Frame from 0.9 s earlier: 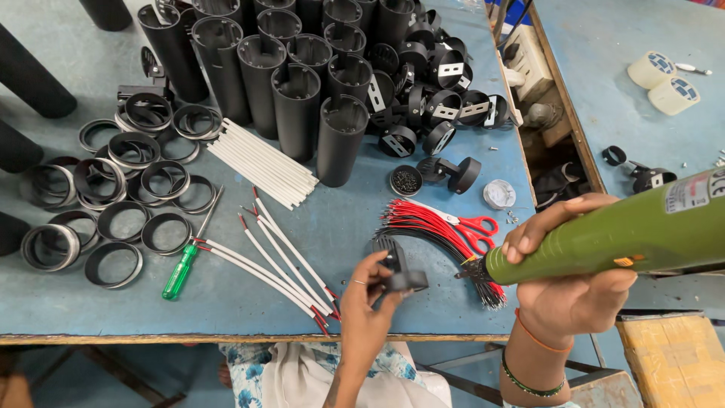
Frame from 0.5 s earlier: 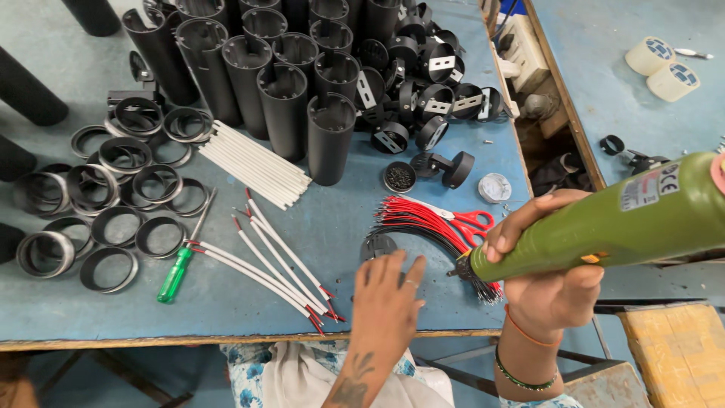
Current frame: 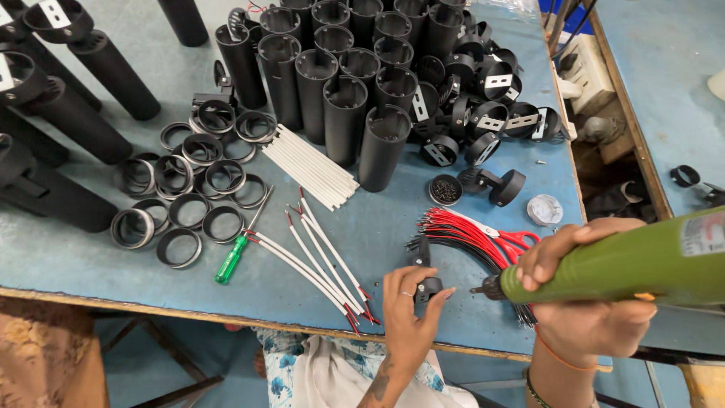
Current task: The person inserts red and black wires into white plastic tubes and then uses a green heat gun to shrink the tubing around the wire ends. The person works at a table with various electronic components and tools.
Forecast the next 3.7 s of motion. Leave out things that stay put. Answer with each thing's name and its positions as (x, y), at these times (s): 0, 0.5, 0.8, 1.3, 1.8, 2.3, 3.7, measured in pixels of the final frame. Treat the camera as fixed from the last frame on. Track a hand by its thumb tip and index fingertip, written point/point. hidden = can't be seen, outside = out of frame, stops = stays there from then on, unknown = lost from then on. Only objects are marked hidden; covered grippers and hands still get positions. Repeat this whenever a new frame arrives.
green electric screwdriver: (617, 266) (625, 280) (599, 263) (596, 273) (585, 269) (579, 273) (564, 271)
left hand: (451, 292)/(435, 273) (452, 297)/(439, 275) (454, 302)/(445, 279) stops
right hand: (657, 313)/(586, 245) (704, 348)/(586, 259) (643, 323)/(551, 250) (653, 334)/(562, 256) (635, 323)/(548, 252) (616, 327)/(556, 243) (616, 330)/(561, 236)

